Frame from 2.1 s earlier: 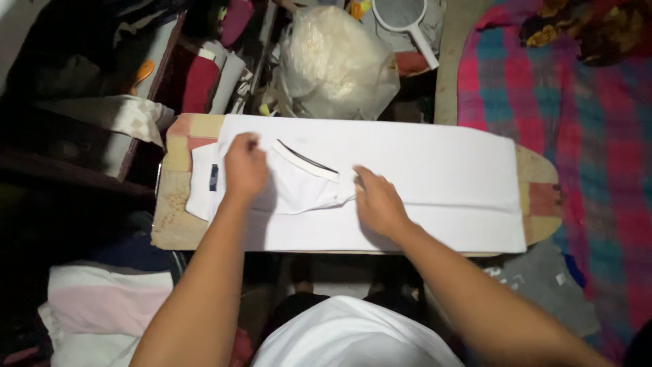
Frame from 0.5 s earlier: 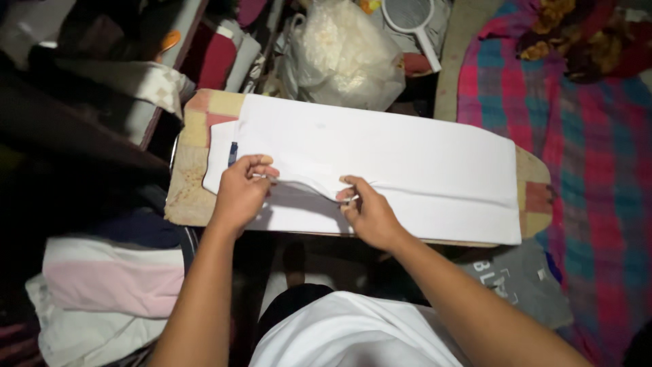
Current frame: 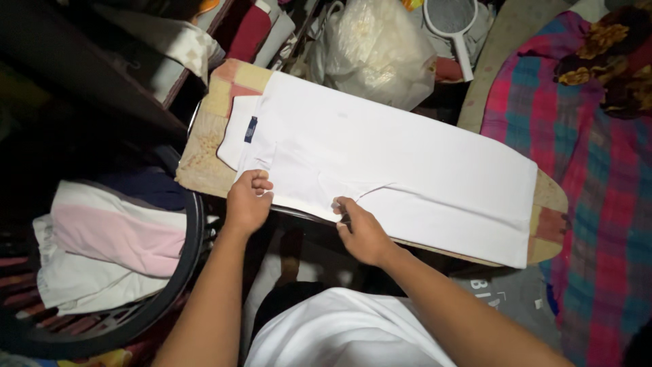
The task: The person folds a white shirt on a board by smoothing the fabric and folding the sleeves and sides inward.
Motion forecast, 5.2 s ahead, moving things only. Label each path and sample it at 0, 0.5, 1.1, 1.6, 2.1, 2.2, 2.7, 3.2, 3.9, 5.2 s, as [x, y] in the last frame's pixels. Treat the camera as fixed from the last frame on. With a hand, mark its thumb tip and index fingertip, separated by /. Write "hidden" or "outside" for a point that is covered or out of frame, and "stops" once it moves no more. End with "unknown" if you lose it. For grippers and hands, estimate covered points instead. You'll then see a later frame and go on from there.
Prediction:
left hand: [269, 194]/[264, 175] [269, 196]/[279, 181] [266, 186]/[284, 146] [298, 180]/[312, 153] [274, 190]/[291, 155] [274, 193]/[289, 154] [265, 184]/[282, 146] [272, 193]/[285, 157] [261, 185]/[274, 145] [262, 181]/[277, 144]
right hand: [340, 225]/[337, 202] [345, 223]/[337, 197] [340, 216]/[337, 187] [346, 216]/[339, 183] [344, 215]/[341, 185] [343, 215]/[340, 184] [344, 239]/[342, 208] [366, 208]/[359, 177] [356, 209]/[361, 180] [342, 216]/[349, 186]

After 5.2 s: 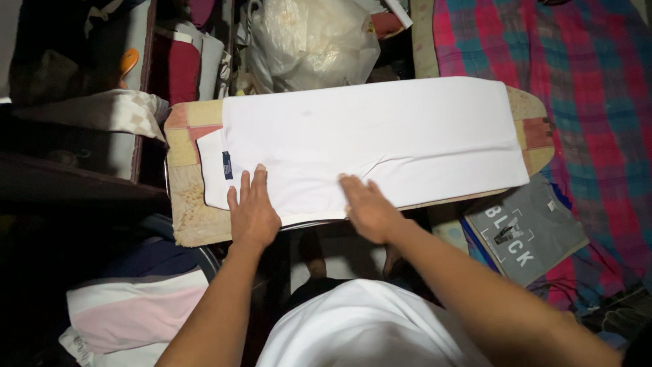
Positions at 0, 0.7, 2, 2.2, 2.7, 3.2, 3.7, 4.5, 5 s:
white polo shirt: [367, 153] [370, 153] [373, 150] [371, 153] [371, 154] [381, 153] [387, 149] [387, 157] [378, 157]
left hand: [262, 209]/[260, 168] [301, 225]/[306, 193] [278, 196]/[281, 169] [271, 198]/[276, 168] [270, 204]/[277, 167] [304, 212]/[302, 177] [308, 217]/[306, 196] [298, 203]/[305, 176] [310, 203]/[308, 167]
right hand: [350, 207]/[344, 176] [363, 197]/[356, 170] [341, 211]/[329, 184] [354, 213]/[346, 186] [341, 227]/[332, 199] [346, 200]/[340, 171] [355, 204]/[347, 176] [366, 231]/[355, 203] [400, 235]/[400, 204]

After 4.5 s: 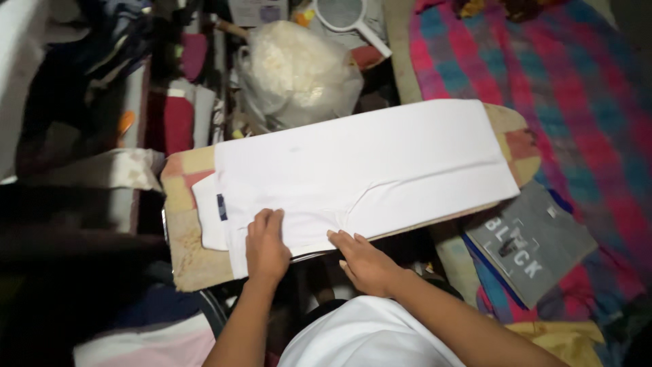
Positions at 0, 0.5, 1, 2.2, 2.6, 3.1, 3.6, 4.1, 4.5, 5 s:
white polo shirt: [359, 186] [350, 185] [353, 184] [355, 178] [343, 178] [326, 183] [338, 174] [332, 217] [342, 212] [335, 192]
left hand: [275, 240]/[280, 212] [286, 238]/[281, 204] [387, 256]/[393, 224] [328, 260]/[315, 233] [296, 247]/[296, 219] [319, 209]/[322, 188] [312, 187]/[308, 169] [288, 189]/[278, 175] [268, 181]/[260, 167] [193, 156]/[188, 151]
right hand: [343, 264]/[330, 235] [380, 263]/[377, 231] [420, 253]/[408, 223] [412, 258]/[400, 226] [398, 254]/[399, 222] [413, 220]/[418, 201] [364, 114]/[364, 106] [372, 123]/[374, 128] [385, 119]/[384, 118] [402, 111]/[400, 97]

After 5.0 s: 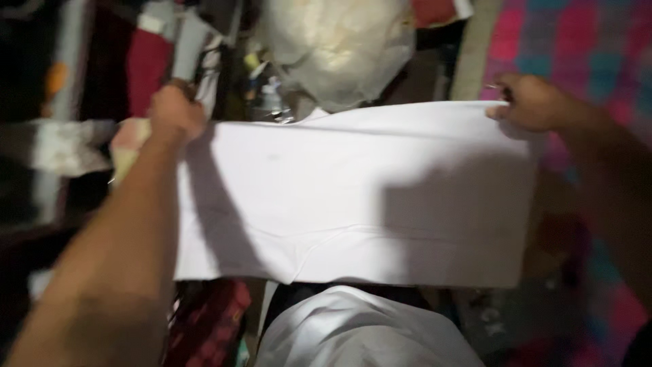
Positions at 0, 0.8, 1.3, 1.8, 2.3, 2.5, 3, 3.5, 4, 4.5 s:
white polo shirt: [354, 199] [342, 200] [346, 205] [357, 227] [353, 228] [348, 226] [350, 222] [348, 223] [344, 249] [373, 231]
left hand: [194, 106]/[190, 93] [229, 91]/[225, 87] [181, 94]/[177, 72] [193, 169]/[184, 152] [201, 185]/[196, 169] [199, 170]/[189, 154] [258, 117]/[240, 105] [238, 160]/[240, 129] [257, 235]/[269, 213] [349, 243]/[359, 210]
right hand: [488, 113]/[496, 84] [493, 117]/[510, 91] [548, 138]/[565, 108] [538, 203]/[553, 179] [534, 219]/[537, 195] [508, 226]/[508, 198] [433, 264]/[442, 234] [438, 278]/[455, 254] [439, 252]/[444, 231] [449, 205]/[445, 177]

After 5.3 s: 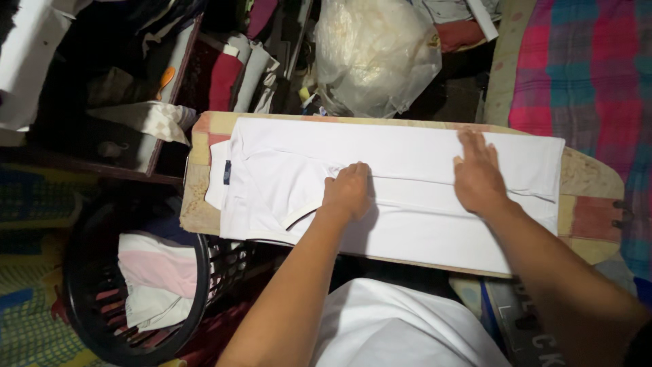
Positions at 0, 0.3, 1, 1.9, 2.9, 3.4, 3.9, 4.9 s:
white polo shirt: [383, 192] [383, 195] [382, 190] [335, 182] [333, 186] [363, 192] [381, 192] [351, 196]
left hand: [363, 195]/[363, 172] [365, 199]/[363, 177] [359, 191]/[363, 174] [259, 143]/[269, 124] [232, 151]/[235, 117] [310, 200]/[315, 168] [326, 215]/[326, 181] [265, 213]/[255, 200]
right hand: [457, 161]/[463, 134] [527, 160]/[548, 133] [508, 160]/[525, 134] [350, 160]/[352, 131] [364, 160]/[371, 131] [438, 169]/[443, 141] [536, 179]/[544, 147] [387, 239]/[392, 206]

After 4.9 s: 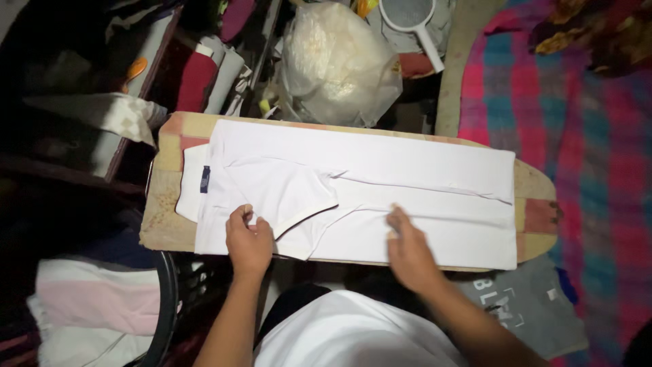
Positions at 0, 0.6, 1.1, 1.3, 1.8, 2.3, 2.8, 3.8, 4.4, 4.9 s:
white polo shirt: [351, 198] [326, 201] [329, 203] [327, 208] [329, 206] [319, 200] [316, 192] [316, 174] [319, 185] [320, 190]
left hand: [261, 219]/[247, 206] [257, 229]/[237, 202] [254, 241]/[256, 218] [245, 238]/[244, 206] [251, 224]/[250, 185] [242, 207]/[241, 185] [229, 146]/[218, 128] [253, 134]/[255, 121] [244, 167]/[257, 145] [236, 172]/[248, 152]
right hand: [393, 236]/[395, 205] [319, 211]/[325, 188] [311, 203]/[322, 187] [309, 198]/[322, 177] [311, 188]/[329, 155] [317, 188]/[321, 157] [298, 145]/[315, 127] [280, 136]/[282, 112] [292, 162]/[304, 135] [294, 182]/[293, 156]

